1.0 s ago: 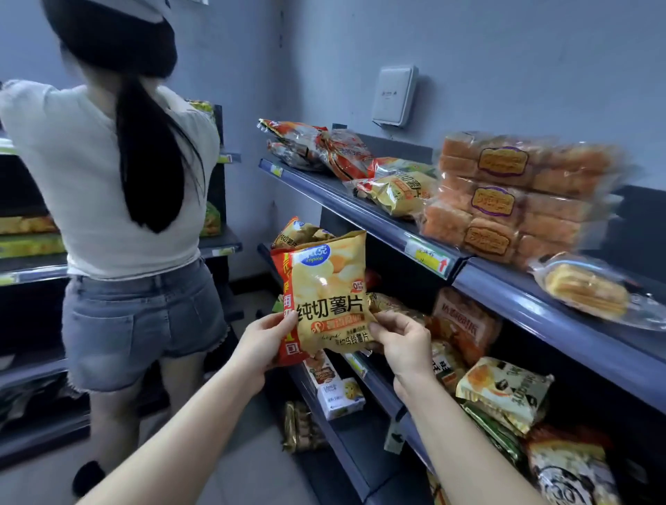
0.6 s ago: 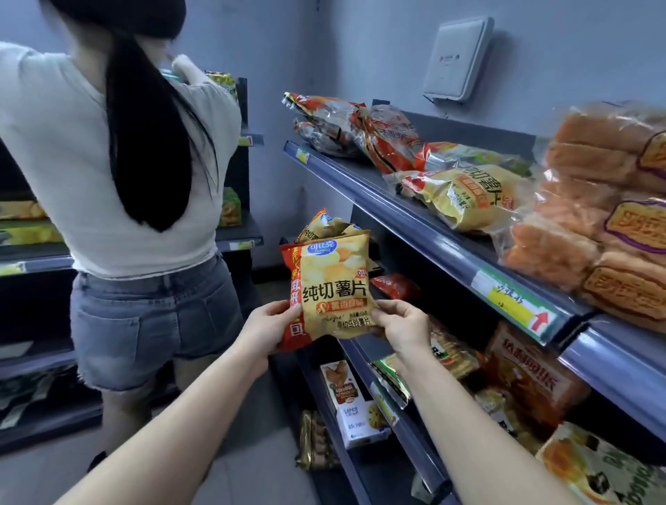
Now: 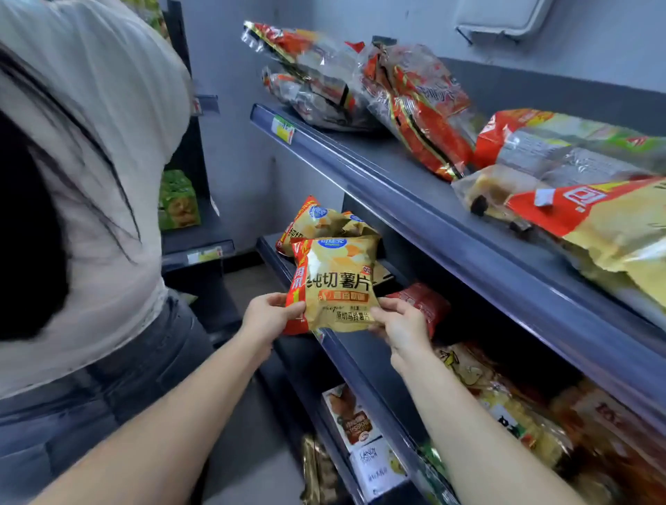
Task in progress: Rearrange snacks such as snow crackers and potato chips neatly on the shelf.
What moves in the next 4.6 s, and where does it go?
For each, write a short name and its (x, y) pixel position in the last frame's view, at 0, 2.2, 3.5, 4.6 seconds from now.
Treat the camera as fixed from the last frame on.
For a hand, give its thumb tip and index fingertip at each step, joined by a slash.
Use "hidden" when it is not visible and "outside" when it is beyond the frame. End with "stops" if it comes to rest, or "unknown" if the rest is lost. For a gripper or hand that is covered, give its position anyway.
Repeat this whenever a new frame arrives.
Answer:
yellow potato chip bag: (335, 284) (346, 250) hidden hidden
green and white cracker pack: (381, 274) (403, 285) hidden hidden
left hand: (305, 306)/(299, 302) (363, 241)/(362, 242) outside outside
right hand: (370, 312)/(372, 304) (428, 301)/(430, 305) unknown

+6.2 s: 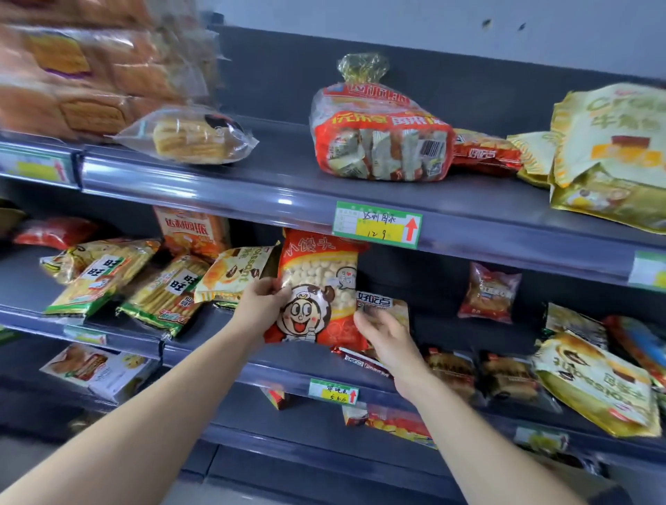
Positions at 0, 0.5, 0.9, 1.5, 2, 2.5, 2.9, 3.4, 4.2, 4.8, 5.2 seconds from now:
red Wangzai mini bun bag: (315, 292) (324, 356) (488, 350) outside outside outside outside outside outside stops
left hand: (293, 285)/(293, 290) (287, 335)/(289, 321) (425, 282)/(438, 286) outside outside outside outside outside outside outside (570, 359)/(571, 343)
right hand: (353, 311)/(357, 308) (371, 413)/(373, 382) (585, 448)/(570, 399) outside outside outside outside outside outside outside outside

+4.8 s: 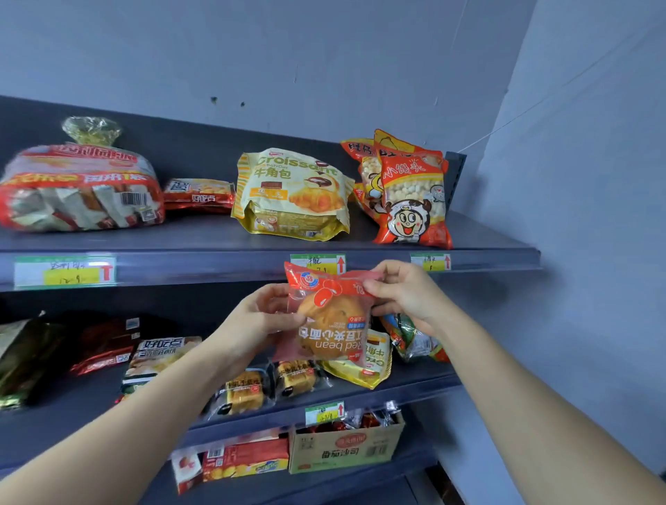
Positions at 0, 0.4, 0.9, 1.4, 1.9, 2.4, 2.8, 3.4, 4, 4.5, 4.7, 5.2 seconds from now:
pink red bean bun packet: (329, 312) (352, 344) (314, 331) (293, 338) stops
cream croissant bag: (366, 359) (366, 359) (366, 359) (355, 360) (354, 338) (315, 323) (234, 382) (193, 271) (243, 208) (266, 207) (268, 201) (276, 196)
cream croissant bag: (292, 194) (292, 194) (292, 194) (292, 194) (292, 194) (292, 194) (292, 194) (292, 194) (328, 188) (326, 168) (329, 163) (340, 178)
left hand: (311, 327)/(304, 298) (293, 342)/(296, 330) (323, 344)/(304, 336) (282, 338)/(276, 335) (301, 333)/(284, 329) (303, 318)/(304, 334) (186, 386)/(197, 369) (117, 257)/(119, 239) (227, 171)/(216, 168) (271, 173)/(254, 166) (275, 166)/(244, 159) (275, 187)/(220, 154)
right hand: (362, 284)/(369, 282) (376, 318)/(377, 318) (349, 304)/(345, 299) (371, 336)/(370, 328) (379, 316)/(378, 322) (346, 325)/(345, 329) (277, 331)/(282, 312) (229, 232)/(242, 218) (312, 203)/(331, 207) (329, 197)/(338, 193) (340, 194)/(340, 192) (367, 198)/(368, 190)

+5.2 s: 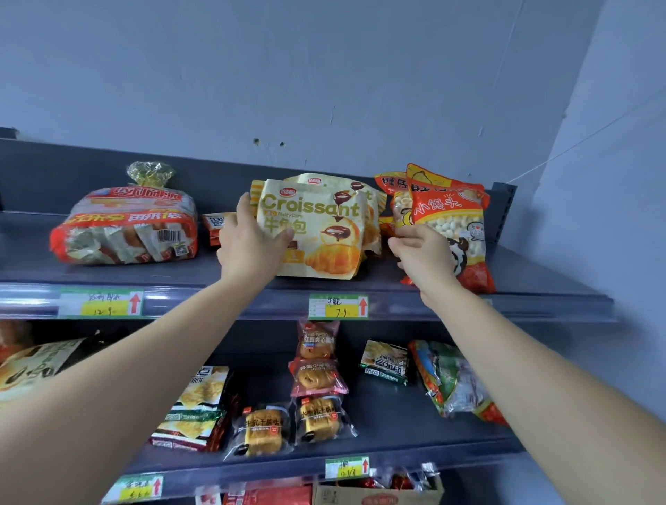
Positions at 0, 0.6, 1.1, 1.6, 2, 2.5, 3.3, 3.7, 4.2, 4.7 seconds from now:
cream croissant bag: (310, 229) (289, 215) stops
red Want Want snow cracker bag: (453, 380) (453, 380) (455, 372) (462, 371) (449, 354) (387, 406) outside outside outside hidden
left hand: (295, 226)/(246, 195) (355, 352)/(355, 343) (420, 390)/(412, 385) (439, 402)/(424, 363) (432, 375)/(401, 342) (348, 381)/(340, 374) outside outside outside unknown
right hand: (392, 237)/(394, 228) (457, 371)/(454, 374) (471, 403)/(475, 400) (495, 387)/(500, 402) (481, 323)/(488, 338) (433, 321)/(425, 338) (5, 487)/(7, 502) outside outside outside

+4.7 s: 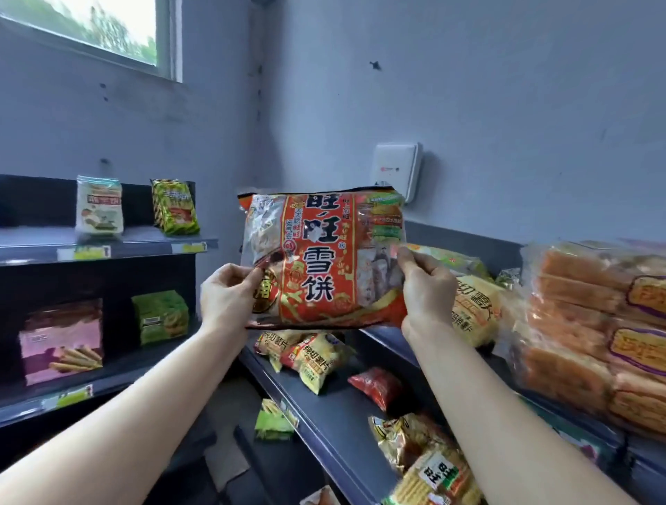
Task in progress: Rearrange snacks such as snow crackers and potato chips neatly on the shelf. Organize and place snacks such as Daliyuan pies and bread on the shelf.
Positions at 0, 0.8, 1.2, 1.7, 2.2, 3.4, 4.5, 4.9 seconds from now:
red Want Want snow cracker bag: (323, 258) (335, 208) (326, 209) (329, 214) (305, 208) (305, 208) hidden hidden
green and red Daliyuan pie bag: (447, 260) (430, 267) (442, 262) (439, 214) (402, 199) (463, 194) hidden hidden
left hand: (261, 268)/(258, 279) (306, 197)/(304, 203) (343, 243)/(345, 219) (353, 241)/(351, 221) (349, 198)/(357, 213) (397, 208)/(393, 212) outside outside
right hand: (397, 246)/(392, 256) (422, 280)/(443, 265) (464, 239)/(457, 239) (467, 187)/(462, 185) (422, 155)/(421, 151) (435, 236)/(475, 205) unknown

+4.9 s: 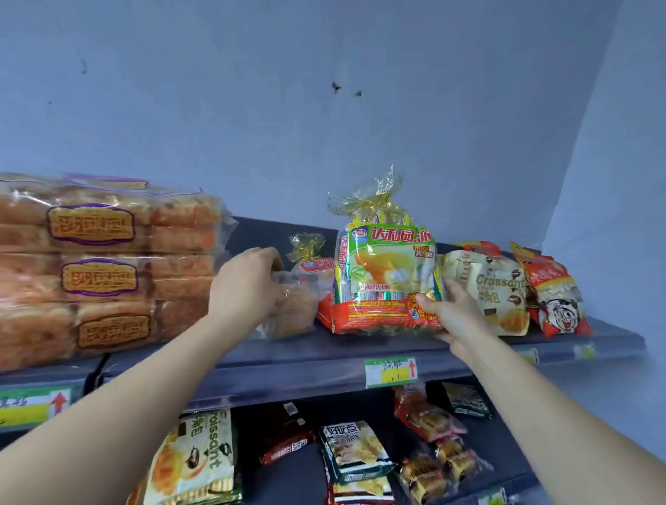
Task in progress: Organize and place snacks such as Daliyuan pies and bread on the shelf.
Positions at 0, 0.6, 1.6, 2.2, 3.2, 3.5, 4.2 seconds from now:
clear-wrapped small toast bread: (286, 307) (314, 311) (403, 358) (429, 465) (489, 429) (474, 429) (474, 423)
left hand: (268, 274)/(277, 268) (289, 277)/(280, 282) (312, 302)/(323, 355) (368, 426)/(373, 426) (479, 463)/(488, 461) (474, 463)/(479, 460) (462, 423)/(470, 419)
right hand: (415, 296)/(428, 276) (413, 295)/(420, 288) (402, 306)/(407, 301) (432, 413)/(421, 399) (488, 435)/(478, 429) (470, 429)/(469, 431) (482, 407)/(491, 415)

